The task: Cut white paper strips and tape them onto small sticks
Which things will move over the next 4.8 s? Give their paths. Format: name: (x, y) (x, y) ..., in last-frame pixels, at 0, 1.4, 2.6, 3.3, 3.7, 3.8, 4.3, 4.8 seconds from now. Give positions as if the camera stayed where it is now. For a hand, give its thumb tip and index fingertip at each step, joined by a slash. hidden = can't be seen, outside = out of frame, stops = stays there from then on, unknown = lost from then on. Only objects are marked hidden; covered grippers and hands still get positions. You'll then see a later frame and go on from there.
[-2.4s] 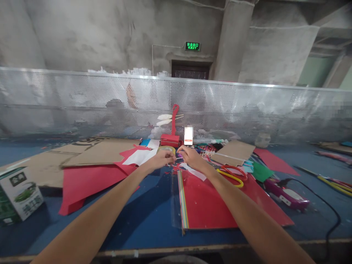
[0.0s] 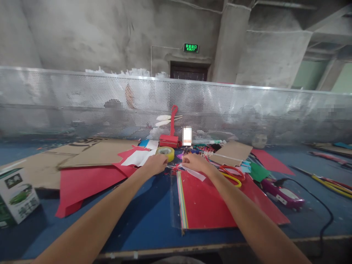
white paper strip: (193, 172) (179, 156) (177, 157) (180, 158) (177, 156) (177, 157) (177, 161) (178, 163)
left hand: (166, 164)/(166, 165) (181, 157)/(179, 151) (178, 154)/(177, 152) (178, 154)/(176, 149) (176, 154)/(176, 151) (177, 157)/(177, 152) (176, 161)/(174, 163) (175, 165)/(174, 168)
right hand: (183, 165)/(185, 166) (179, 152)/(181, 150) (176, 158)/(177, 151) (177, 155)/(178, 149) (180, 156)/(178, 151) (179, 158)/(177, 152) (179, 161)/(178, 160) (181, 164)/(176, 164)

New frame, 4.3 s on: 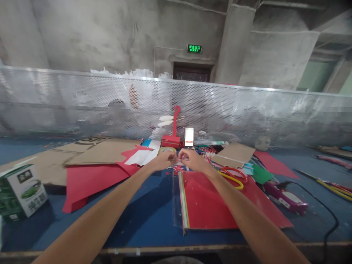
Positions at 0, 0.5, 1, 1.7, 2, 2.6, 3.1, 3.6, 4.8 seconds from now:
white paper strip: (179, 161) (180, 164) (182, 158) (183, 153) (182, 156) (175, 158) (176, 159) (179, 158) (179, 163)
left hand: (178, 161)/(176, 163) (177, 165)/(175, 168) (178, 165)/(176, 165) (182, 162)/(185, 157) (181, 159)/(184, 157) (178, 153)/(177, 150) (178, 153)/(179, 152) (176, 155)/(179, 152) (174, 162)/(176, 163)
right hand: (180, 161)/(179, 160) (183, 165)/(178, 164) (181, 159)/(180, 158) (183, 153)/(182, 151) (183, 158)/(181, 152) (175, 161)/(176, 159) (177, 157)/(177, 160) (179, 158)/(179, 162) (180, 163)/(180, 162)

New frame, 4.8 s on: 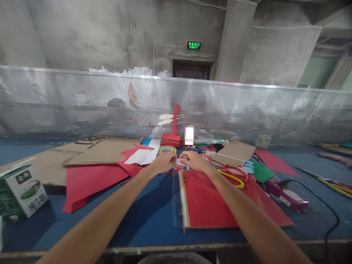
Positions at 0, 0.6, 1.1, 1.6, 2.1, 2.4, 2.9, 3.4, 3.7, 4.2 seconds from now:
right hand: (181, 161)/(180, 160) (179, 158)/(176, 157) (178, 156)/(178, 156) (179, 155)/(179, 156) (179, 152)/(181, 157) (180, 151)/(184, 161) (180, 155)/(180, 155) stops

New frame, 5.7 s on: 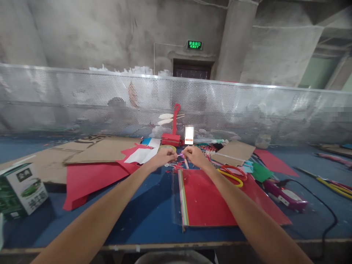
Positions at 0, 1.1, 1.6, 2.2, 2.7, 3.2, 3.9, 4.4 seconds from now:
white paper strip: (180, 155) (178, 155) (178, 155) (176, 162) hidden hidden hidden hidden
left hand: (179, 156)/(176, 159) (179, 155)/(176, 159) (178, 155)/(175, 158) (172, 160)/(172, 163) (170, 160)/(169, 160) (173, 158)/(172, 159) (180, 169)/(182, 168) (181, 169)/(182, 169)
right hand: (182, 151)/(183, 157) (180, 155)/(179, 155) (180, 151)/(182, 157) (181, 162)/(182, 164) (181, 170)/(181, 170) (184, 168)/(183, 169) (186, 161)/(187, 163) (191, 161)/(192, 163)

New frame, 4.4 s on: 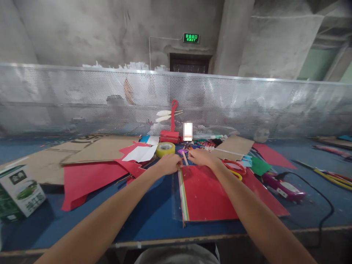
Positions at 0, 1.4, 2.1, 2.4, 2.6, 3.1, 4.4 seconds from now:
white paper sheet: (140, 153) (140, 153) (140, 153) (140, 153) (145, 153) (144, 151) (178, 147)
left hand: (180, 165)/(181, 166) (180, 163)/(180, 163) (167, 149)/(166, 151) (150, 148)/(147, 145) (146, 152)/(141, 147) (143, 149)/(143, 141) (175, 150)/(177, 146)
right hand: (190, 157)/(191, 159) (189, 166)/(185, 167) (183, 163)/(181, 165) (183, 160)/(184, 162) (185, 156)/(187, 159) (186, 156)/(189, 159) (177, 153)/(177, 132)

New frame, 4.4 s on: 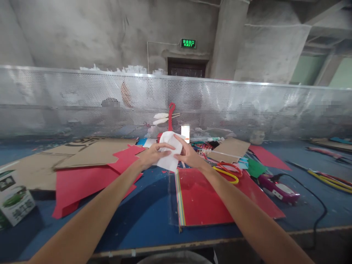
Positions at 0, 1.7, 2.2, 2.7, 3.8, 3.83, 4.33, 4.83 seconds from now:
white paper sheet: (169, 151) (157, 149) (148, 140) (131, 135) (137, 135) (136, 135) (136, 135) (139, 135)
yellow-handled scissors: (222, 173) (220, 173) (200, 152) (182, 147) (180, 155) stops
left hand: (172, 153)/(174, 149) (170, 152)/(172, 144) (166, 146)/(163, 135) (156, 139)/(147, 128) (161, 140)/(153, 127) stops
right hand: (173, 156)/(174, 135) (221, 173)/(216, 167) (196, 157)/(197, 148) (175, 147)/(180, 153) unknown

